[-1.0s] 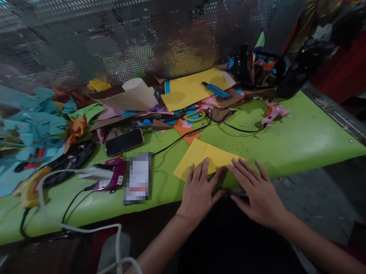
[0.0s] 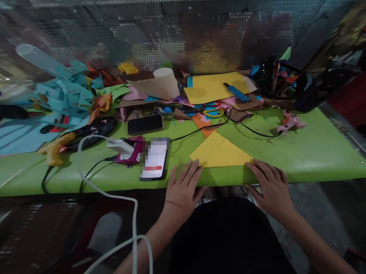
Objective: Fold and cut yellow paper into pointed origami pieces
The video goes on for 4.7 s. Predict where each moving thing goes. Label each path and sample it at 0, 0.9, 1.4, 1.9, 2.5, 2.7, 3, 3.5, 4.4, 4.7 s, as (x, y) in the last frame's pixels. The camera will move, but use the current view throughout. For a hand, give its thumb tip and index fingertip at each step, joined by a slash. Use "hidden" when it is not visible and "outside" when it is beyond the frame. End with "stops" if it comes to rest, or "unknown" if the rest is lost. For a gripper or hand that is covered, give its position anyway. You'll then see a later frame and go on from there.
yellow paper sheet: (220, 151) (225, 159) (230, 171) (225, 170) (223, 165) (223, 165) (218, 156) (217, 155) (215, 152) (215, 152)
left hand: (204, 185)/(205, 167) (224, 176)/(220, 161) (215, 154)/(223, 151) (214, 151)/(224, 147) (214, 191)/(217, 168) (215, 197)/(215, 169) (211, 180)/(212, 173) (208, 165)/(207, 168) (232, 184)/(231, 164) (234, 186)/(230, 163)
right hand: (248, 182)/(248, 164) (235, 206)/(224, 209) (265, 163)/(259, 160) (248, 182)/(237, 162) (254, 175)/(238, 165) (257, 171)/(239, 164) (248, 164)/(241, 164) (239, 157)/(251, 163) (239, 156)/(243, 158) (251, 161)/(246, 150)

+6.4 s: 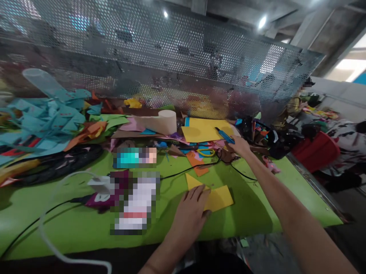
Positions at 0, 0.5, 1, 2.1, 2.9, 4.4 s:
yellow paper sheet: (212, 196) (208, 194) (216, 204) (210, 192) stops
blue utility knife: (225, 136) (236, 133) (259, 202) (265, 216) (264, 231) (258, 231)
left hand: (205, 207)/(211, 194) (209, 208)/(214, 199) (204, 218)/(218, 214) (217, 208)/(226, 201) (229, 222)/(235, 203) (233, 221)/(234, 200)
right hand: (230, 144)/(230, 138) (241, 143)/(240, 137) (264, 208)/(257, 196) (269, 221)/(261, 209) (269, 237)/(261, 222) (263, 240)/(256, 224)

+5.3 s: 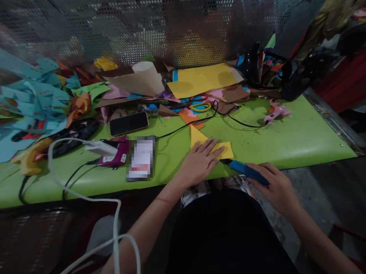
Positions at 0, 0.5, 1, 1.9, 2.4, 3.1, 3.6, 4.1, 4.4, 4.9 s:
yellow paper sheet: (207, 145) (210, 145) (212, 147) (211, 150) (207, 152) (207, 151) (209, 150) (209, 145) (211, 151) (212, 144)
blue utility knife: (247, 170) (242, 170) (233, 171) (243, 150) (213, 82) (198, 82) stops
yellow paper strip: hidden hidden hidden hidden (222, 146) (214, 129) (218, 93) stops
left hand: (218, 160)/(225, 148) (215, 154)/(221, 144) (211, 155)/(218, 144) (206, 152)/(208, 139) (205, 158)/(204, 149) (198, 138)/(197, 124) (199, 143)/(198, 137) (199, 137)/(198, 137) (202, 146)/(206, 143) (197, 151)/(204, 150)
right hand: (250, 177)/(246, 166) (245, 177)/(242, 165) (239, 177)/(236, 166) (247, 156)/(242, 144) (218, 87)/(217, 79) (219, 125)/(218, 124) (222, 112)/(217, 100) (225, 147)/(214, 144) (227, 146)/(226, 146) (226, 145)/(225, 130)

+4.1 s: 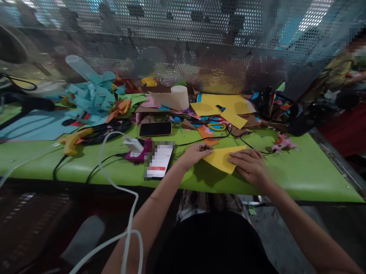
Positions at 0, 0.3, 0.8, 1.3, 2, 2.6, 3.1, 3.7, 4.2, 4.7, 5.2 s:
yellow paper sheet: (224, 159) (225, 165) (227, 159) (223, 166) (226, 171) (226, 162) stops
left hand: (215, 151)/(213, 151) (217, 159)/(220, 158) (210, 164)/(216, 164) (205, 170)/(212, 163) (213, 192)/(221, 178) (210, 164)/(208, 163) (209, 165)/(208, 156) (208, 164)/(209, 157) (210, 163)/(210, 161) (212, 167)/(219, 163) (223, 187)/(227, 167)
right hand: (236, 165)/(227, 160) (238, 164)/(237, 164) (238, 163)/(239, 149) (241, 172)/(234, 173) (249, 179)/(241, 177) (240, 161)/(242, 162) (241, 164)/(236, 162) (241, 165)/(236, 162) stops

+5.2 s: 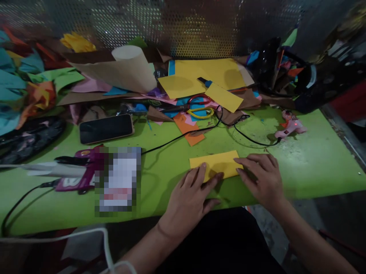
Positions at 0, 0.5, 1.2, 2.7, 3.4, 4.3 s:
yellow paper sheet: (215, 165) (216, 164) (216, 168) (218, 180) (217, 172) (215, 172)
left hand: (217, 200)/(221, 174) (215, 200)/(218, 175) (187, 198)/(190, 179) (193, 202)/(209, 194) (194, 178)/(192, 164) (194, 177)/(196, 173)
right hand: (238, 171)/(233, 163) (233, 197)/(226, 178) (240, 195)/(230, 178) (241, 189)/(231, 187) (235, 175)/(231, 160) (234, 174)/(225, 167)

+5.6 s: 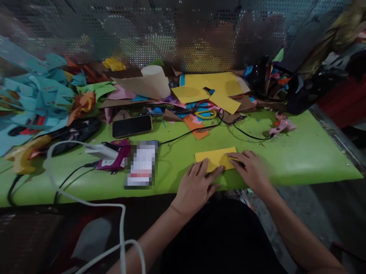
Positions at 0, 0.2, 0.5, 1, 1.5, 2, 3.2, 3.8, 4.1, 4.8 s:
yellow paper sheet: (216, 159) (216, 159) (217, 159) (218, 162) (219, 161) (222, 162) (221, 162) (216, 158) (215, 157) (221, 152)
left hand: (216, 184)/(222, 166) (216, 185)/(219, 168) (213, 185)/(217, 169) (199, 188)/(204, 171) (205, 162)/(198, 148) (202, 167)/(204, 166) (212, 185)/(218, 170) (202, 165)/(200, 162) (200, 161)/(197, 152) (211, 159)/(203, 140)
right hand: (233, 160)/(228, 154) (228, 173)/(223, 161) (226, 186)/(219, 170) (236, 183)/(228, 170) (235, 182)/(230, 168) (237, 173)/(241, 153) (245, 163)/(234, 159) (235, 160)/(235, 162) (235, 159)/(237, 162) (247, 161)/(252, 155)

